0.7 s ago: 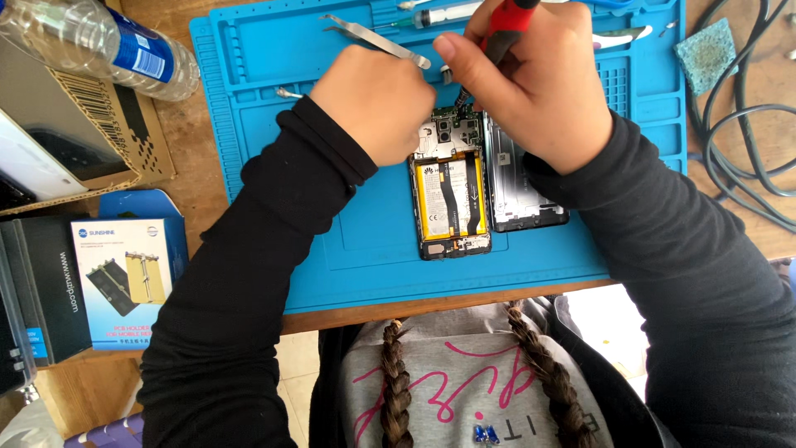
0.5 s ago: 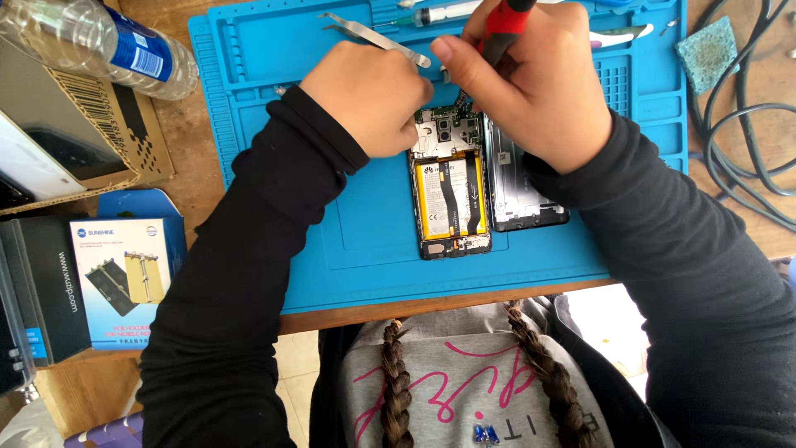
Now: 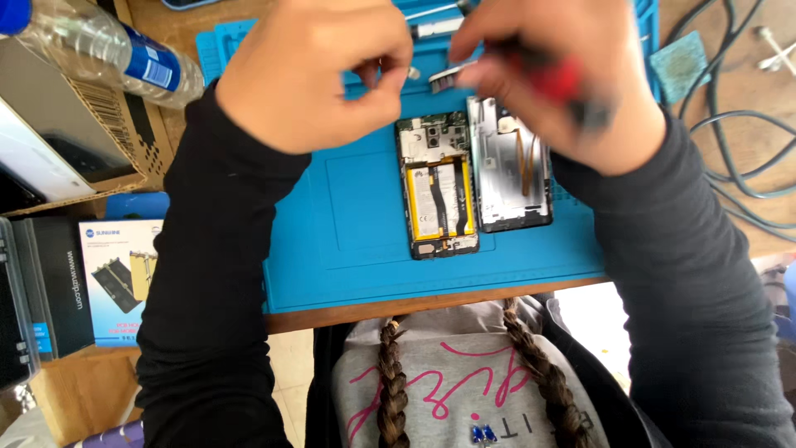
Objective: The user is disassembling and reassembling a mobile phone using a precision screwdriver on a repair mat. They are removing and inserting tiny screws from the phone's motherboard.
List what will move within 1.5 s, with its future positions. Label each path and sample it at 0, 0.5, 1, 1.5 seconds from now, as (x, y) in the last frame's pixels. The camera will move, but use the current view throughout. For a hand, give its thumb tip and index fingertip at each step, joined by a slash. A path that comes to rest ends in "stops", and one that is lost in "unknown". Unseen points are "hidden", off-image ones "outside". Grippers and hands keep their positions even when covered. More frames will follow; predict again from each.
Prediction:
red and black precision screwdriver: (527, 62) (538, 172) (517, 168) (502, 162)
left hand: (390, 63)/(383, 80) (450, 133)/(449, 142) (456, 142)/(447, 151) (443, 131)/(438, 140)
right hand: (462, 65)/(464, 48) (476, 131)/(479, 130) (471, 143)/(474, 139) (456, 133)/(463, 139)

